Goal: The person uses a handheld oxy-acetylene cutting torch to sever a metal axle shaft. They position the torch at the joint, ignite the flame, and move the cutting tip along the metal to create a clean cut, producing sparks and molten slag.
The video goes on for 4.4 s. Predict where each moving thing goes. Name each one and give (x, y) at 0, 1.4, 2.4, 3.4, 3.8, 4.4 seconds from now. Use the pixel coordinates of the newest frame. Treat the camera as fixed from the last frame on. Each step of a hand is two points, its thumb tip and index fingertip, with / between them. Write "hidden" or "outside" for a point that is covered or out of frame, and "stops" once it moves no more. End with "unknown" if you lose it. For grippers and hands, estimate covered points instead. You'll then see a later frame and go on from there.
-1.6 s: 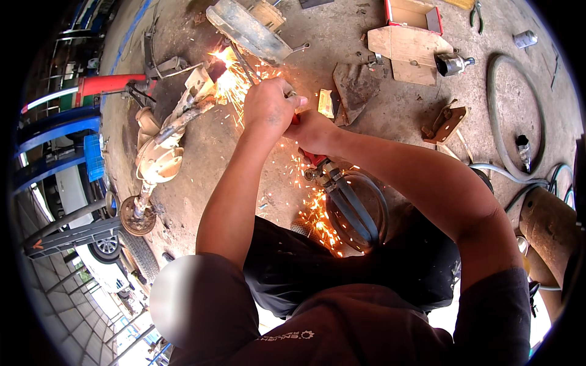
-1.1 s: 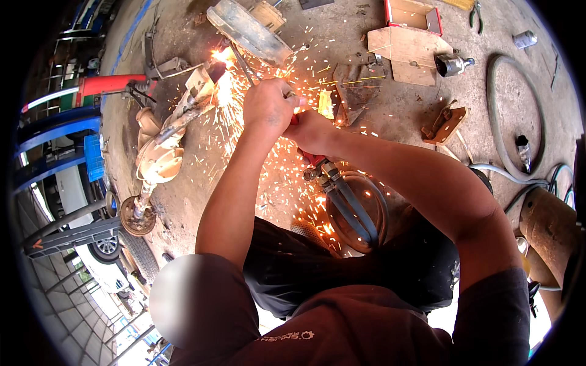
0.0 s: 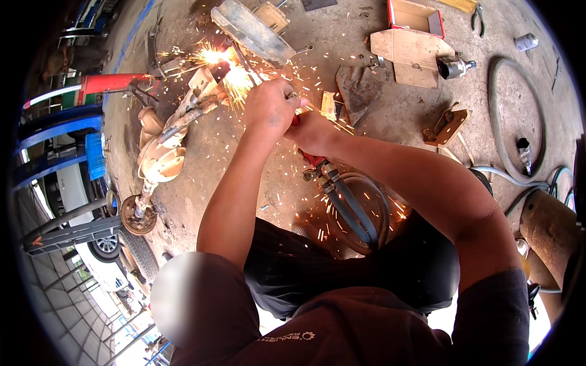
red-handled cutting torch: (295, 120) (247, 159) (375, 69) (328, 128) (326, 132) (355, 118)
left hand: (302, 102)/(287, 99) (246, 139)/(242, 135) (359, 236)/(351, 217) (355, 228)/(341, 211) (358, 233)/(336, 208) (372, 234)/(364, 214)
right hand: (274, 131)/(293, 141) (248, 178)/(264, 175) (352, 76)/(358, 94) (307, 141)/(320, 148) (305, 145)/(320, 152) (332, 120)/(343, 131)

